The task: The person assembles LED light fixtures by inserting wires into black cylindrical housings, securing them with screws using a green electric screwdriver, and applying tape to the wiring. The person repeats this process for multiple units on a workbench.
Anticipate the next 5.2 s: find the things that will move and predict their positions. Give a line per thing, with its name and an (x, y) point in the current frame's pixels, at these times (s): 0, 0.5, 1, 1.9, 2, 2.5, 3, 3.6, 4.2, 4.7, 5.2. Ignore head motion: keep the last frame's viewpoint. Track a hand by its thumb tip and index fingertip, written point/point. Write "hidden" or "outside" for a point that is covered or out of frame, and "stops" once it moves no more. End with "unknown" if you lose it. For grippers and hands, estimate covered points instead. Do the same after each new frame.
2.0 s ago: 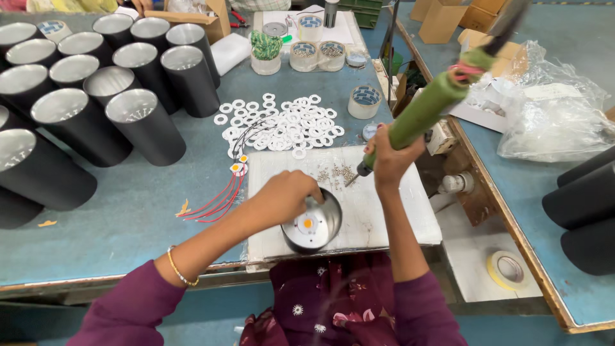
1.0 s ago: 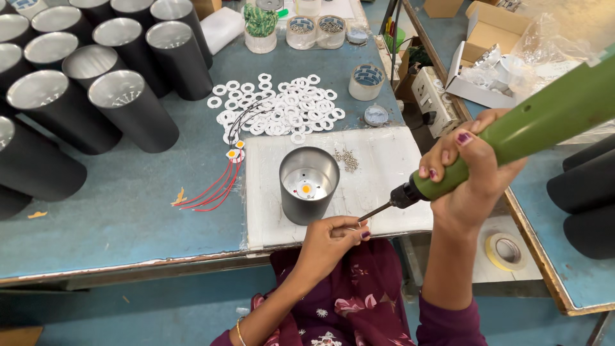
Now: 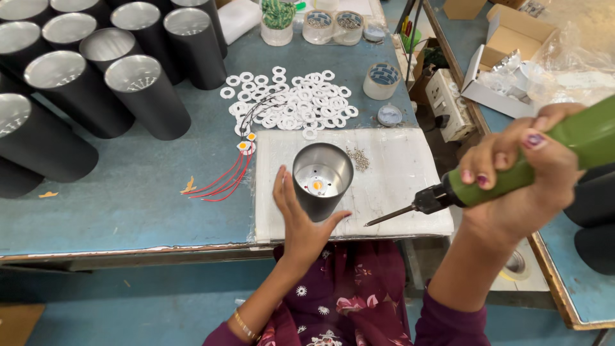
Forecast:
green electric screwdriver: (538, 159) (544, 156) (468, 140) (439, 127) (437, 126) (418, 116) (394, 105) (402, 99) (381, 107) (390, 108) (374, 113)
black cylindrical housing: (321, 183) (335, 199) (336, 203) (346, 210) (348, 210) (351, 212) (353, 211) (346, 207) stops
left hand: (347, 212)/(283, 172) (336, 234)/(310, 151) (335, 205)/(338, 191) (329, 205)/(333, 204) (329, 206)/(332, 206) (335, 207)/(337, 204) (342, 204)/(344, 202) (339, 200)/(343, 198) (329, 190)/(352, 170) (330, 190)/(340, 180) (327, 191)/(330, 182)
right hand: (532, 137)/(529, 142) (590, 120)/(571, 130) (448, 134)/(466, 132) (449, 139)/(462, 128) (448, 140)/(460, 128) (417, 138)/(437, 119) (394, 126)/(409, 116) (381, 126)/(400, 121) (372, 135)/(388, 131) (383, 129)/(398, 126) (359, 142)/(375, 135)

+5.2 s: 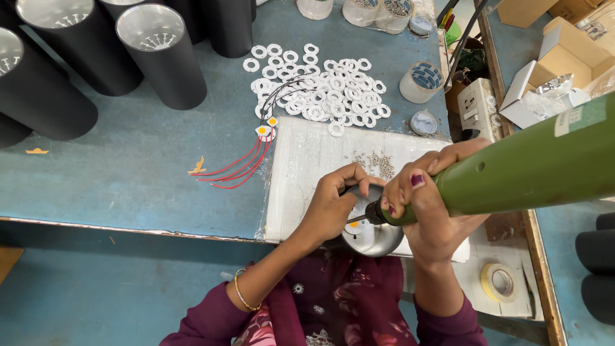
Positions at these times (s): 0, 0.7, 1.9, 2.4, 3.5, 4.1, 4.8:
green electric screwdriver: (500, 178) (475, 188) outside stops
black cylindrical housing: (367, 223) (362, 218) outside outside hidden hidden outside
left hand: (352, 202)/(359, 194) (355, 198)/(356, 193) (463, 302)/(452, 306) (317, 185)/(326, 178) (313, 194)/(314, 187) (329, 196)/(329, 189) (190, 47)/(149, 26)
right hand: (419, 172)/(439, 167) (405, 178)/(424, 176) (417, 314)/(491, 293) outside unknown

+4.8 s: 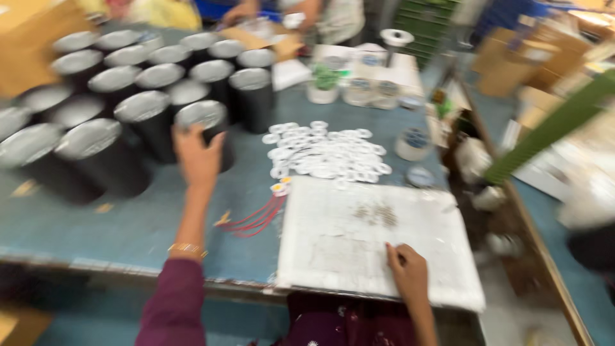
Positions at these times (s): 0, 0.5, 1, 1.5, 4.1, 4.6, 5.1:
black cylindrical housing: (205, 135) (207, 166) (368, 265) (377, 237) (383, 245) stops
LED chip with red and black wires: (279, 188) (279, 188) (279, 188) (279, 188) (319, 261) (458, 226) (455, 176)
left hand: (226, 127)/(199, 115) (186, 159)/(167, 153) (325, 261)/(342, 256) (270, 198)/(265, 191) (290, 276)/(305, 270) (317, 198)/(325, 187) (392, 203)/(392, 202)
right hand: (389, 247)/(394, 260) (381, 248)/(384, 258) (341, 282)/(391, 247) (379, 261)/(410, 230) (377, 266)/(377, 242) (491, 250)/(494, 237) (456, 227)/(456, 214)

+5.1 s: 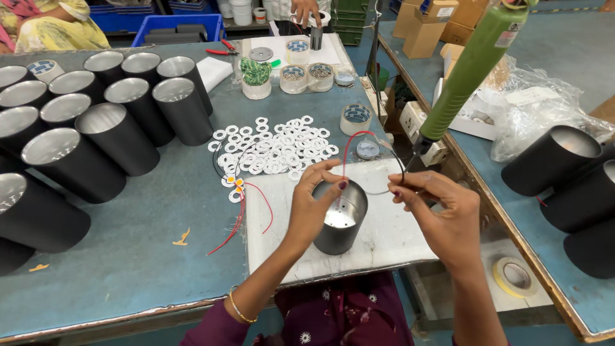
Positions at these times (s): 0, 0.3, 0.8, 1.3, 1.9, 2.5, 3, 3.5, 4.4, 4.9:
LED chip with red and black wires: (383, 143) (381, 142) (354, 180) (351, 193) (355, 210) (355, 212) (357, 220) (353, 217) (341, 227) (333, 235)
left hand: (341, 181)/(341, 180) (334, 187)/(334, 185) (321, 213)/(322, 216) (318, 224)/(321, 225) (322, 226)/(322, 227) (325, 228)/(330, 222) (330, 226)/(331, 224) (325, 228)/(326, 226) (320, 245)/(312, 233) (309, 240)/(317, 229)
right hand: (398, 190)/(395, 178) (387, 195)/(383, 183) (370, 219)/(369, 209) (366, 235)/(366, 225) (351, 238)/(352, 228) (345, 234)/(350, 229) (346, 237)/(351, 230) (345, 237)/(353, 232) (347, 244)/(353, 244) (348, 247)/(350, 247)

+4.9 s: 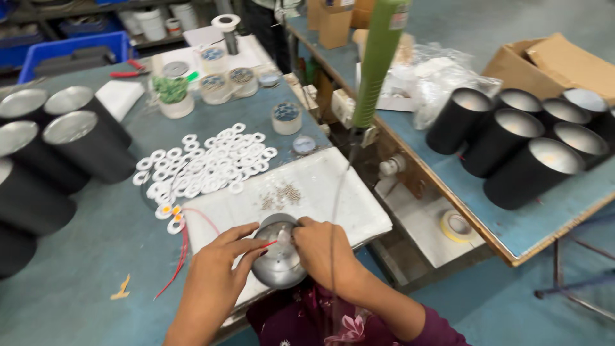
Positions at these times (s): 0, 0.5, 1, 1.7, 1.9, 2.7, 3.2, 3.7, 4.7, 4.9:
LED chip with red and black wires: (283, 237) (275, 235) (246, 228) (248, 243) (257, 243) (262, 236) (258, 242) (258, 236) (259, 235) (263, 234)
left hand: (257, 251)/(264, 238) (255, 244)/(258, 244) (232, 244)/(226, 238) (238, 249)/(240, 234) (244, 250)/(246, 236) (250, 245)/(256, 230) (250, 247)/(250, 251) (253, 247)/(251, 233) (252, 246)/(253, 238) (252, 247)/(255, 237)
right hand: (302, 245)/(304, 244) (301, 241)/(303, 239) (281, 231)/(283, 228) (274, 245)/(272, 239) (278, 254)/(276, 240) (279, 239)/(273, 233) (269, 247)/(261, 236) (267, 239)/(257, 231) (292, 203)/(283, 200) (300, 182)/(296, 165)

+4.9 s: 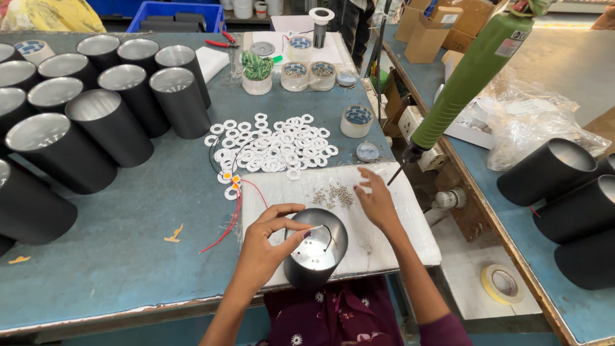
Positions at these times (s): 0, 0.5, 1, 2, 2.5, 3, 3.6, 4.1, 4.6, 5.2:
small white applicator stick: hidden (384, 162) (383, 157) (370, 150) (378, 149) (375, 150) (374, 156) (353, 152) (339, 169) (334, 215)
right hand: (354, 187)/(355, 169) (375, 161)/(376, 155) (377, 155)/(377, 151) (370, 149)/(366, 150) (378, 147)/(376, 145) (376, 145)/(374, 145) (374, 151)/(369, 154) (360, 151)/(354, 151) (353, 170)/(345, 169) (358, 212)/(350, 209)

